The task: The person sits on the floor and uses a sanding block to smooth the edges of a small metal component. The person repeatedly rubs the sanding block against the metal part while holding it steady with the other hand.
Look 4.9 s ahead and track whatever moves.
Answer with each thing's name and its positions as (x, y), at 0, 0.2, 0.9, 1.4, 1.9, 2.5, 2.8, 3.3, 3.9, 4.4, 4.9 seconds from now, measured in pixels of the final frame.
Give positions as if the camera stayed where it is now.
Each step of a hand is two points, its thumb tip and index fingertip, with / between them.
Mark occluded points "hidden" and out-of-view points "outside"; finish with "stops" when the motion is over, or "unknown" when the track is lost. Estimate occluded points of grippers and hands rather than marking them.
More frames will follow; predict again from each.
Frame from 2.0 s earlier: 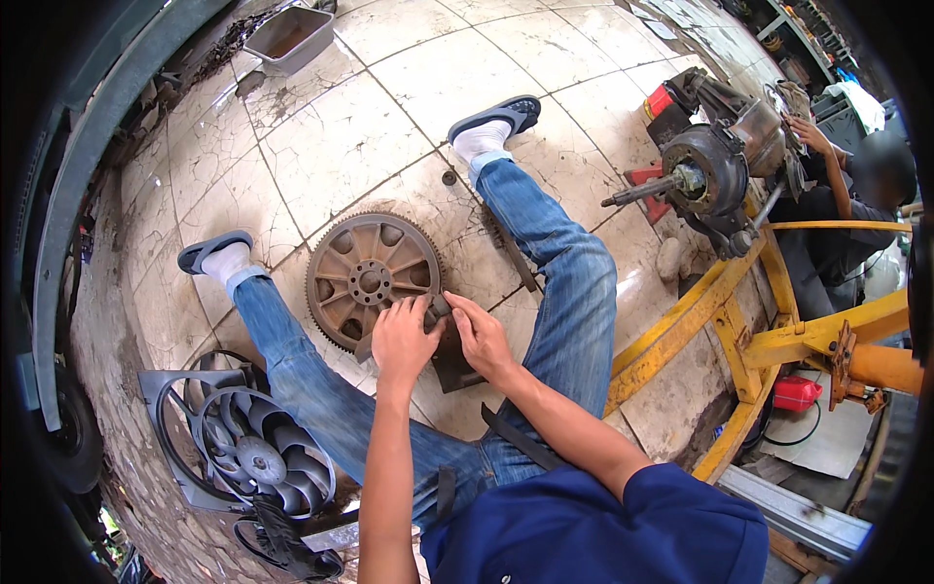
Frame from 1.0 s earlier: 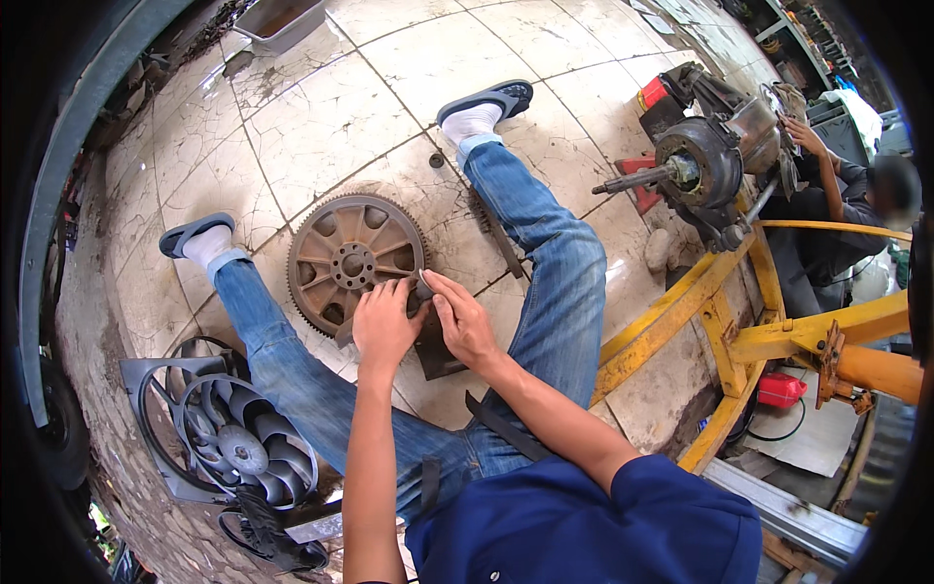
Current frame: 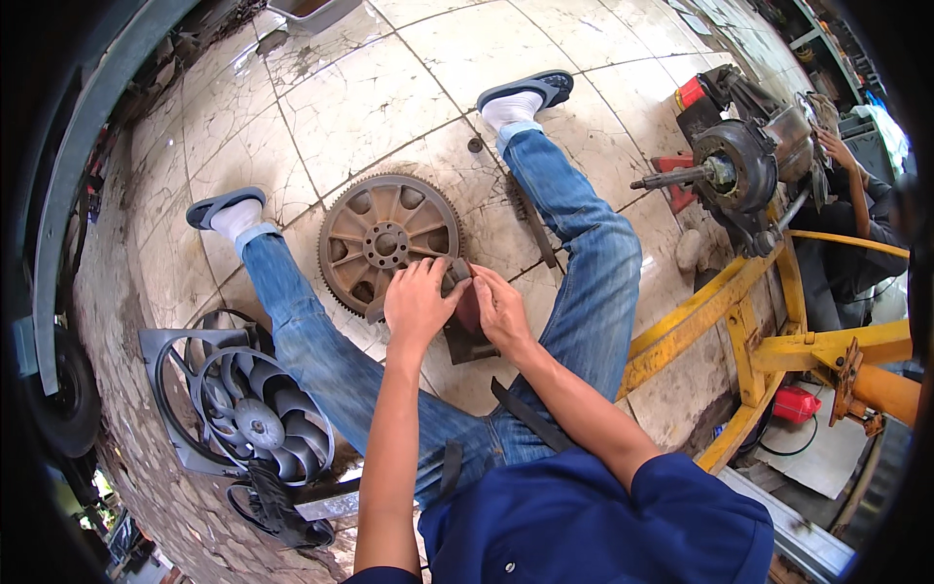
reddish sanding block: (470, 299) (470, 285) (480, 261) (472, 276) (476, 265) (470, 273) (468, 276) (469, 278) (473, 279) (470, 272) (471, 271)
right hand: (479, 278)/(472, 264) (479, 277)/(470, 261) (491, 264)/(483, 248) (479, 277)/(470, 256) stops

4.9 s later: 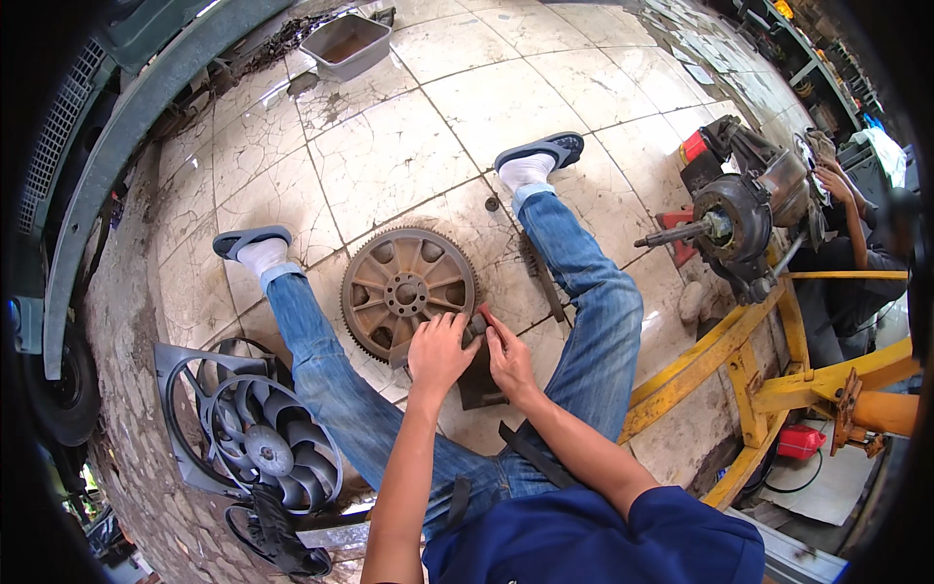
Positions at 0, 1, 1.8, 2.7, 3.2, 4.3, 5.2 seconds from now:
small dark metal component: (473, 328) (475, 325) (476, 326) (485, 321) (492, 321) (472, 326) (480, 321)
reddish sanding block: (487, 323) (488, 325) (506, 312) (494, 325) (518, 321) (485, 333) (491, 320)
left hand: (478, 338)/(464, 315) (479, 336)/(466, 312) (481, 334)/(466, 310) (483, 339)/(477, 304) (491, 339)/(477, 306) (477, 340)/(469, 281) (480, 335)/(477, 287)
right hand: (492, 330)/(487, 310) (493, 328)/(488, 304) (509, 325)/(507, 304) (496, 322)/(488, 307) (524, 321)/(519, 307) (487, 332)/(486, 313) (491, 318)/(488, 310)

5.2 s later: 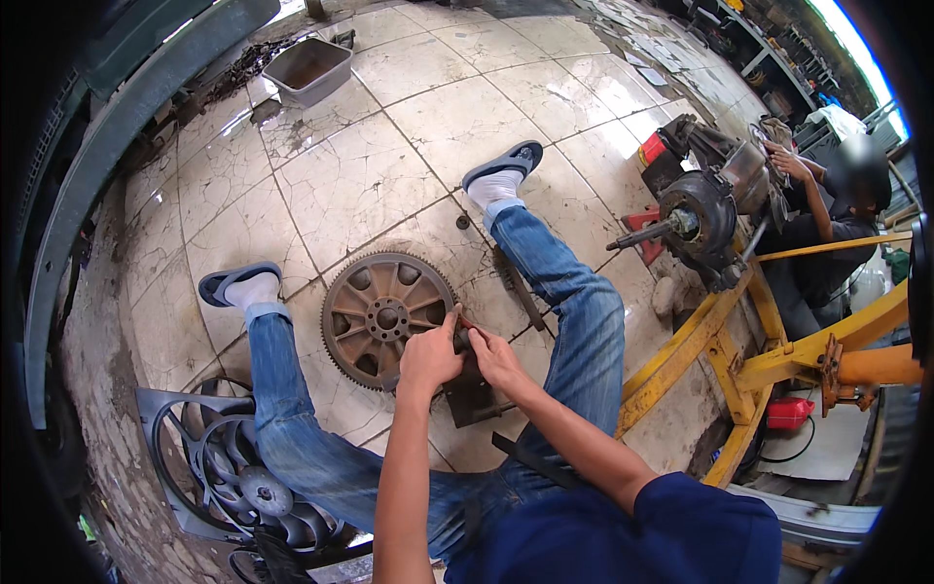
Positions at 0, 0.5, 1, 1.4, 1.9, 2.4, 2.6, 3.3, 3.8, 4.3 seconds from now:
small dark metal component: (460, 340) (456, 340) (456, 346) (445, 344) (445, 326) (469, 311) (472, 314) (433, 337) (424, 349) (418, 337)
reddish sanding block: (470, 337) (469, 336) (463, 336) (457, 345) (460, 334) (485, 326) (485, 329) (451, 338) (457, 340) (459, 356)
left hand: (462, 354)/(453, 307) (458, 354)/(447, 307) (461, 354)/(444, 313) (450, 354)/(438, 342) (452, 340)/(441, 324) (463, 326)/(451, 315) (466, 331)/(455, 321) (441, 363)/(429, 327) (423, 374)/(435, 332) (407, 363)/(419, 311)
right hand: (471, 335)/(465, 328) (469, 333)/(463, 324) (465, 331)/(457, 320) (462, 338)/(454, 323) (463, 334)/(460, 317) (479, 314)/(478, 307) (483, 317)/(482, 310) (453, 335)/(450, 320) (461, 352)/(457, 331) (465, 361)/(463, 342)

